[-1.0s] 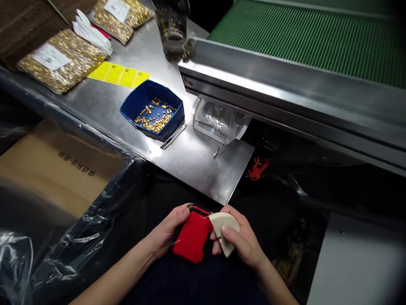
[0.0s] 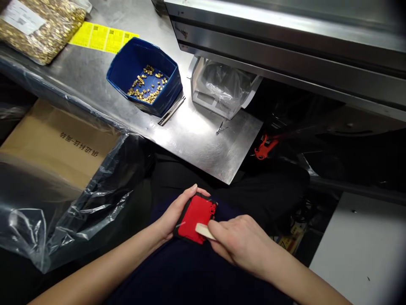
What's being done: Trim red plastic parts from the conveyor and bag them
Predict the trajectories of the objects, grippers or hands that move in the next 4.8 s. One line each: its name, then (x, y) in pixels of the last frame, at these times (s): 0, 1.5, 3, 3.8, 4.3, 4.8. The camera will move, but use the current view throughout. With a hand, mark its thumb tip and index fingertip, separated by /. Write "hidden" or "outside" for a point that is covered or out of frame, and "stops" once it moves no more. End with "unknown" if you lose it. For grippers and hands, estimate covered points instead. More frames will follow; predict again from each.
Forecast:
red and black plastic part: (196, 218) (194, 219) (194, 216) (174, 207) (167, 195) (168, 201)
beige half-round pad: (205, 231) (204, 224) (212, 215) (209, 150) stops
orange air blow gun: (265, 147) (265, 147) (265, 147) (267, 137) (257, 162) (200, 206)
left hand: (196, 184)/(208, 196) (196, 184)/(209, 193) (195, 182)/(207, 191) (165, 179)/(185, 178) (162, 180)/(170, 174) (163, 183)/(173, 180)
right hand: (207, 236)/(214, 239) (203, 229)/(208, 230) (209, 220)/(214, 221) (256, 145)/(252, 140) (262, 162)/(254, 152) (202, 211)/(214, 204)

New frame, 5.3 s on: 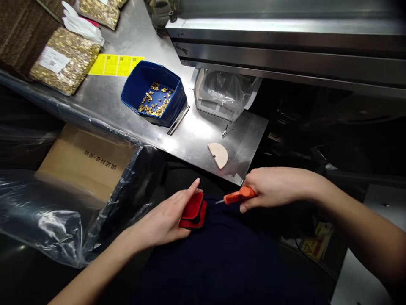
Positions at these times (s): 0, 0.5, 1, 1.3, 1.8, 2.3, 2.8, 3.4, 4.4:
red and black plastic part: (193, 210) (181, 191) (202, 210) (190, 204) (197, 149) (194, 148) stops
orange air blow gun: (240, 196) (225, 233) (255, 184) (261, 190) (271, 141) (267, 146) (265, 147) (275, 142) (275, 142)
left hand: (189, 230)/(199, 184) (183, 182)/(192, 186) (188, 221)/(213, 183) (190, 213)/(201, 185) (199, 141)/(195, 140) (179, 129)/(178, 126) (161, 94)/(157, 92) (166, 94)/(161, 93) (235, 149)/(235, 154)
right hand: (239, 215)/(260, 205) (239, 231)/(244, 229) (250, 200)/(265, 194) (257, 198)/(263, 195) (271, 144)/(263, 137) (273, 147)/(259, 140) (272, 150)/(258, 141) (282, 157)/(282, 144) (239, 153)/(231, 149)

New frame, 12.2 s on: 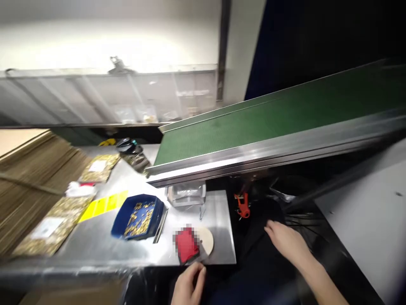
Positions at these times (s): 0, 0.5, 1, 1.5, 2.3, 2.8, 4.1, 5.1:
red and black plastic part: (187, 245) (186, 245) (187, 243) (187, 243) (187, 243) (187, 243) (187, 243) (220, 280)
small clear plastic bag: hidden hidden (185, 192) (200, 219) (251, 229) (270, 228) outside (226, 243)
left hand: (206, 268)/(205, 281) (179, 265)/(180, 263) (199, 195)/(198, 191) (197, 216)/(200, 216) (239, 212)/(238, 217) (261, 231)/(255, 228) outside unknown
right hand: (269, 228)/(269, 233) (192, 225)/(189, 227) (208, 244)/(205, 247) (202, 232)/(207, 214) (265, 232)/(260, 232) (262, 232)/(269, 241) (192, 257)/(192, 266) (236, 297)/(239, 300)

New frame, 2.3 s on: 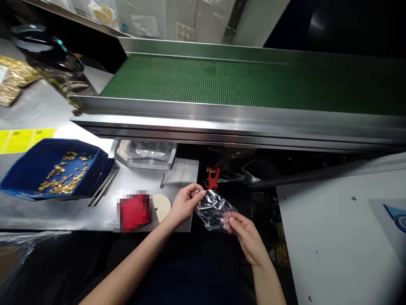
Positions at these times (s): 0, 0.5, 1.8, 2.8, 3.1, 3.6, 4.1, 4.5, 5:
red and black plastic part: (134, 212) (134, 212) (134, 212) (165, 261) (197, 231) (212, 209) (199, 229) (191, 227) (193, 228)
small clear plastic bag: (216, 211) (236, 212) (117, 285) (183, 222) (199, 208) (212, 203) (198, 226) (193, 225) (194, 224)
left hand: (207, 192)/(204, 196) (227, 215)/(220, 210) (101, 301)/outside unknown
right hand: (230, 216)/(223, 213) (226, 215)/(229, 223) (136, 233)/(135, 241) (179, 283)/(181, 286) (197, 247)/(195, 245) (220, 221)/(213, 221) (199, 232)/(197, 239) (202, 237)/(196, 236) (213, 244)/(205, 242)

